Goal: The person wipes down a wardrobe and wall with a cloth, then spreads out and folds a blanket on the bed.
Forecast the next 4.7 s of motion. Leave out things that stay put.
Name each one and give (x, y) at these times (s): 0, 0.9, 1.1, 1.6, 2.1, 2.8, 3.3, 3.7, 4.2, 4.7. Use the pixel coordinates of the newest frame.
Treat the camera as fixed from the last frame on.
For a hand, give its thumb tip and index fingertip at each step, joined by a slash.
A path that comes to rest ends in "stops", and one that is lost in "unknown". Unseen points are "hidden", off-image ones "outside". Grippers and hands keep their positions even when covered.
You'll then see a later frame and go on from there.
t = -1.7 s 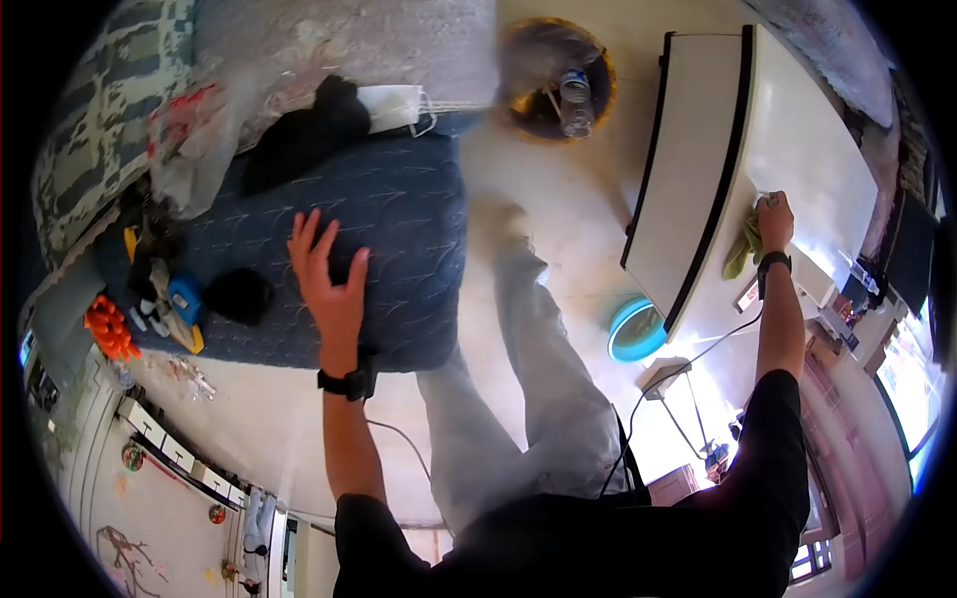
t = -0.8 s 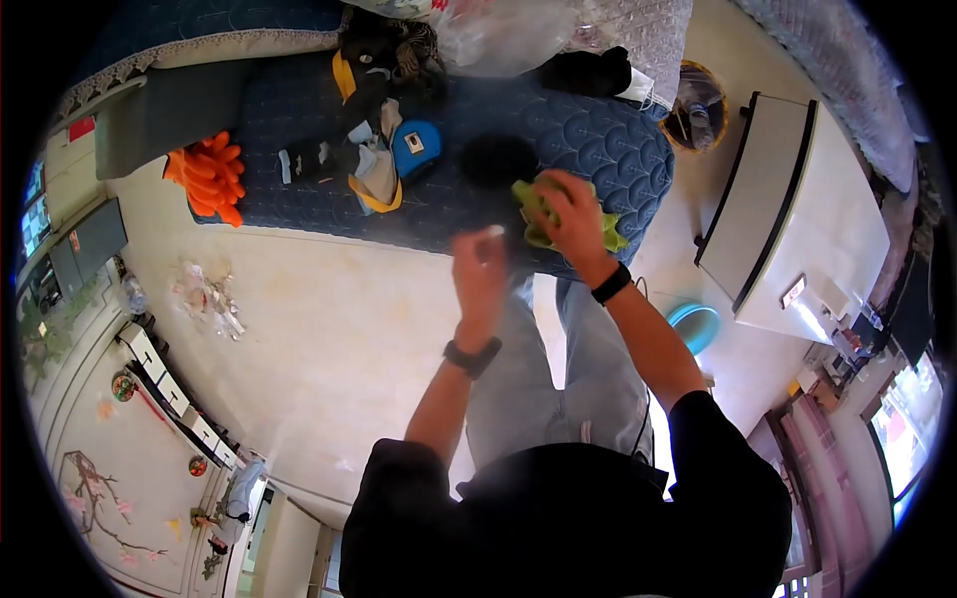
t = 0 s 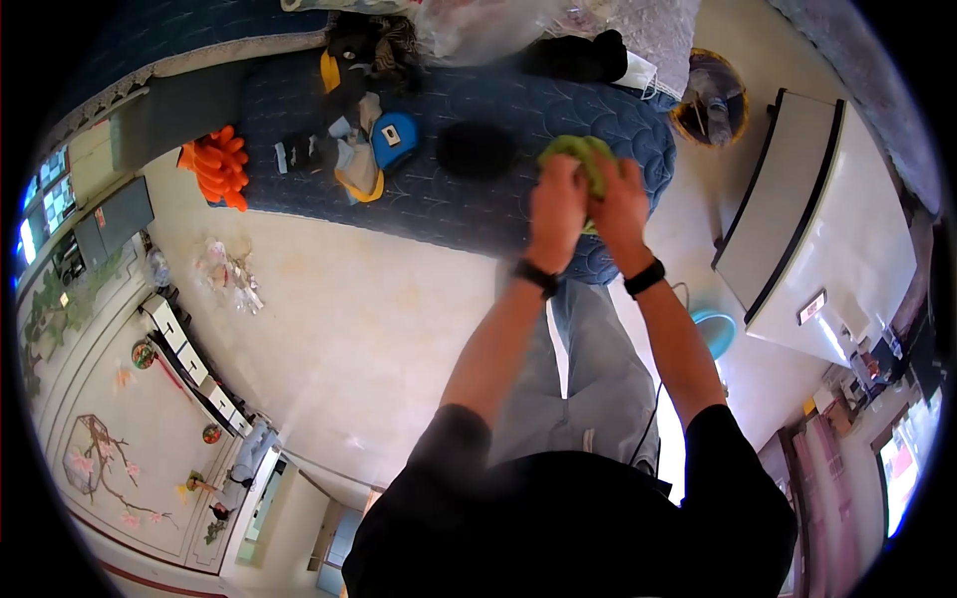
green cloth: (577, 161) (385, 224) (317, 226) (116, 193) (115, 162) (177, 293) (246, 425) (281, 459) (312, 491) (334, 509)
small white earbud: hidden (374, 224) (307, 226) (116, 199) (111, 175) (176, 302) (248, 429) (284, 460) (316, 491) (336, 509)
left hand: (582, 172)/(576, 164) (377, 236)/(369, 228) (311, 236)/(305, 231) (122, 200)/(114, 203) (116, 178)/(109, 180) (177, 303)/(176, 303) (248, 429)/(250, 430) (283, 459)/(285, 461) (315, 491)/(317, 491) (335, 509)/(337, 509)
right hand: (590, 193)/(594, 155) (383, 246)/(390, 227) (317, 246)/(321, 227) (127, 197)/(110, 182) (131, 165)/(126, 149) (186, 296)/(182, 286) (248, 425)/(245, 421) (282, 460)/(279, 458) (311, 492)/(310, 491) (331, 509)/(333, 509)

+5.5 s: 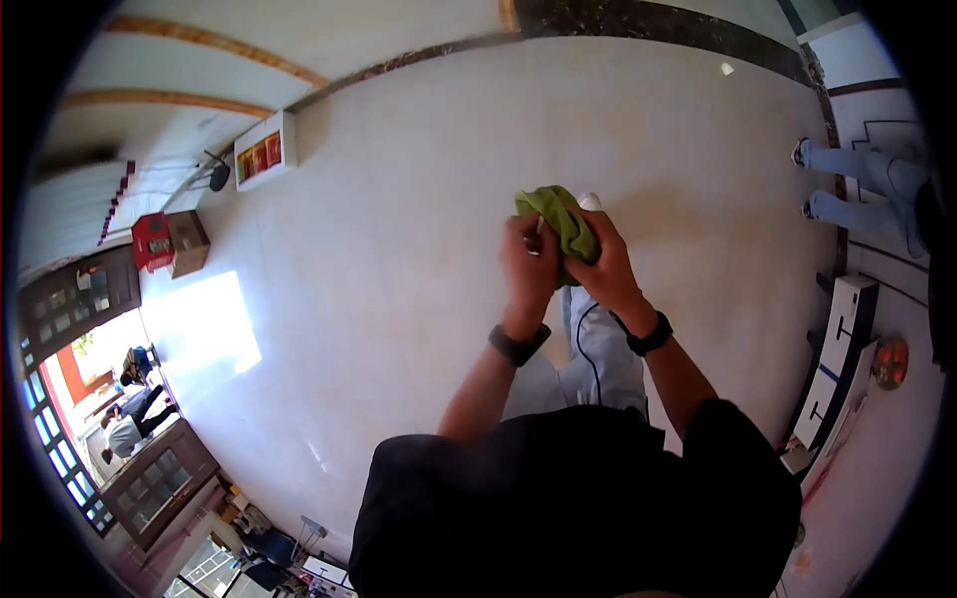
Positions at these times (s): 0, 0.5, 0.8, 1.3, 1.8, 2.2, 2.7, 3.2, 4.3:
green cloth: (559, 223) outside hidden outside outside hidden hidden hidden hidden
small white earbud: (538, 226) outside outside outside outside hidden hidden hidden hidden
left hand: (546, 222)/(536, 215) outside unknown
right hand: (571, 262)/(571, 217) outside unknown

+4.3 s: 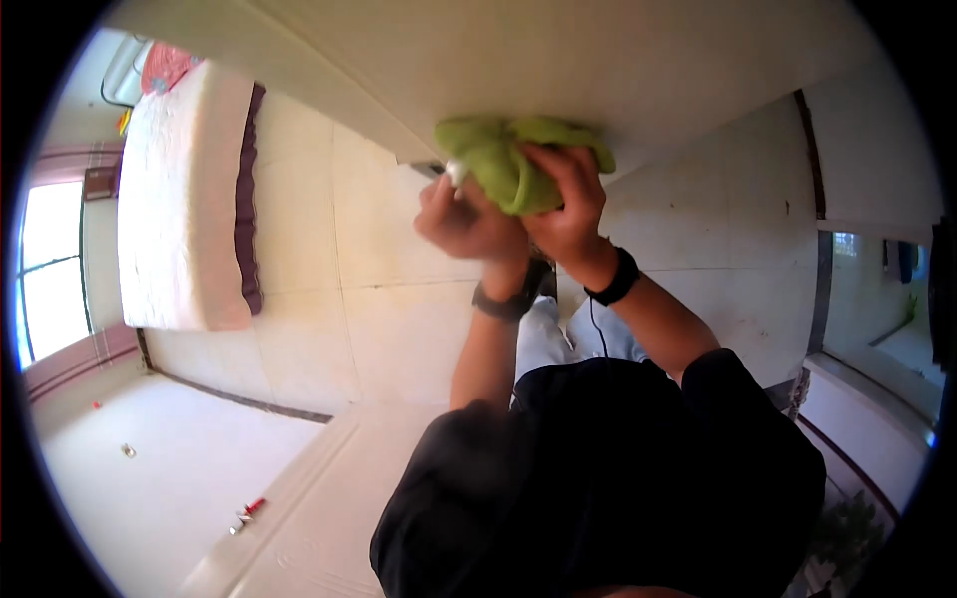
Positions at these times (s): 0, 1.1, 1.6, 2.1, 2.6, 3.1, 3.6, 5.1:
green cloth: (517, 158) (395, 164) (245, 192) (173, 165) (168, 40) outside outside outside
small white earbud: (456, 172) (355, 165) (235, 196) (168, 169) (162, 42) outside outside hidden
left hand: (468, 177)/(446, 182) (369, 178)/(341, 167) (237, 200)/(234, 199) (168, 168)/(168, 169) (161, 42)/(162, 41) outside unknown
right hand: (512, 181)/(523, 142) (399, 186)/(436, 157) (253, 203)/(258, 181) (176, 172)/(177, 156) (171, 48)/(177, 31) outside outside outside

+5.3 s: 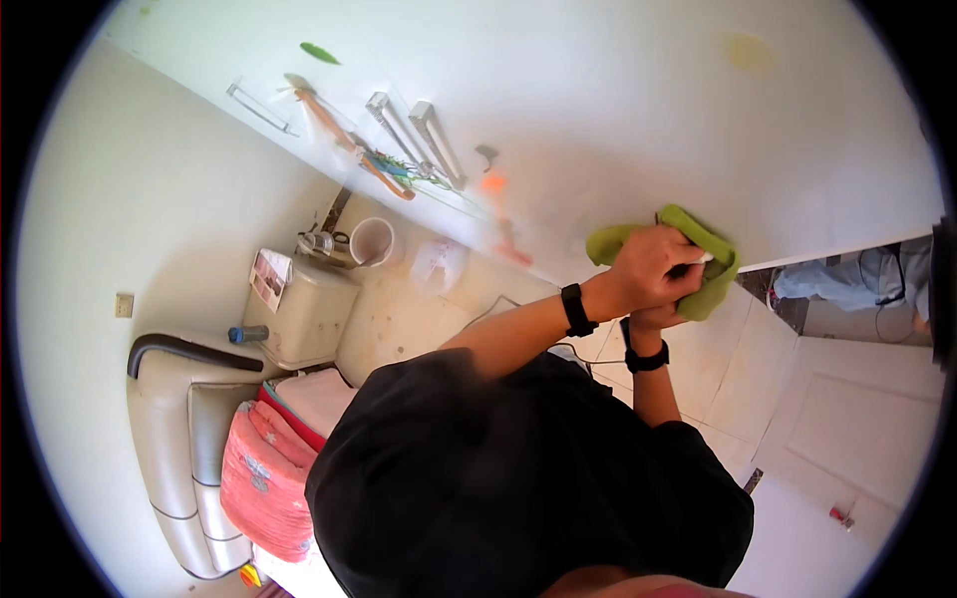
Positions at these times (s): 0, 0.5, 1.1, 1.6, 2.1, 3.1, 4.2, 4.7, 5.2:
green cloth: (691, 257) (608, 128) (249, 55) (263, 34) (212, 61) (252, 98) (268, 255) (243, 291) (248, 290)
small white earbud: (704, 259) (602, 115) (231, 50) (240, 32) (239, 67) (240, 103) hidden hidden hidden
left hand: (693, 264)/(702, 252) (610, 130)/(579, 105) (232, 51)/(231, 51) (245, 36)/(238, 34) (196, 44)/(197, 44) (245, 104)/(236, 107) (111, 300)/(114, 297) (111, 389)/(108, 382) (111, 411)/(103, 403)
right hand: (663, 269)/(684, 245) (602, 175)/(631, 135) (261, 76)/(261, 45) (278, 61)/(298, 30) (213, 69)/(212, 38) (263, 111)/(268, 94) (272, 262)/(273, 245) (246, 297)/(247, 280) (253, 295)/(253, 277)

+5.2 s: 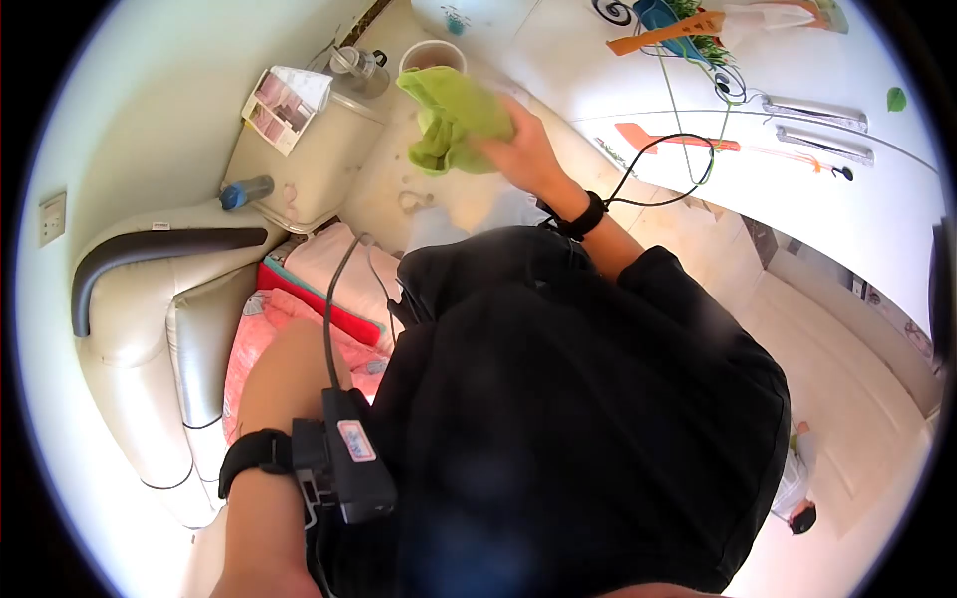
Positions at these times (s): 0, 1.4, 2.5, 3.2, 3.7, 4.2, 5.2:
green cloth: (452, 120) (847, 260) (750, 171) (314, 90) (163, 75) hidden hidden
left hand: outside (841, 284)/(856, 272) (743, 182)/(742, 177) (365, 92)/(331, 87) (192, 52)/(179, 50) unknown
right hand: (473, 134)/(472, 97) (839, 283)/(849, 284) (748, 181)/(752, 172) (336, 107)/(328, 72) (179, 72)/(162, 50) unknown

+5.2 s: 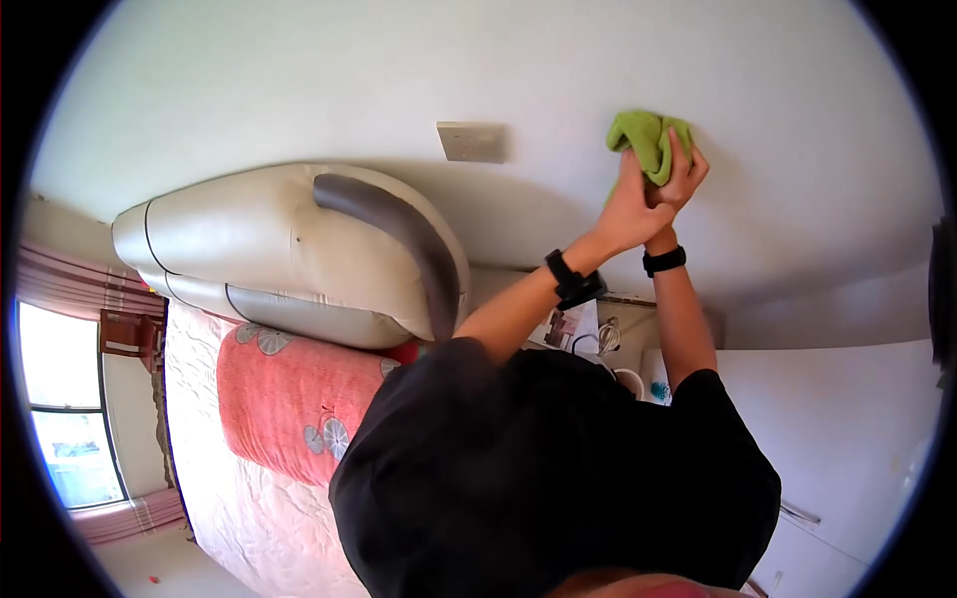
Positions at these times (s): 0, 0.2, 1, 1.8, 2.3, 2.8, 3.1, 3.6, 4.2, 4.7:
green cloth: (649, 142) (587, 133) (605, 150) (575, 132) (731, 178) (788, 164) (724, 198) (613, 176) (510, 232) (377, 253)
left hand: (662, 196)/(650, 144) (594, 162)/(589, 134) (608, 173)/(597, 147) (586, 157)/(565, 127) (724, 201)/(713, 171) (786, 189)/(779, 164) (724, 218)/(721, 193) (616, 193)/(602, 171) (523, 253)/(502, 241) (363, 264)/(348, 259)
right hand: (637, 151)/(666, 128) (584, 143)/(597, 115) (603, 161)/(622, 136) (581, 163)/(588, 128) (713, 196)/(749, 184) (777, 175)/(809, 172) (709, 198)/(734, 201) (603, 193)/(626, 176) (512, 246)/(525, 218) (367, 263)/(354, 244)

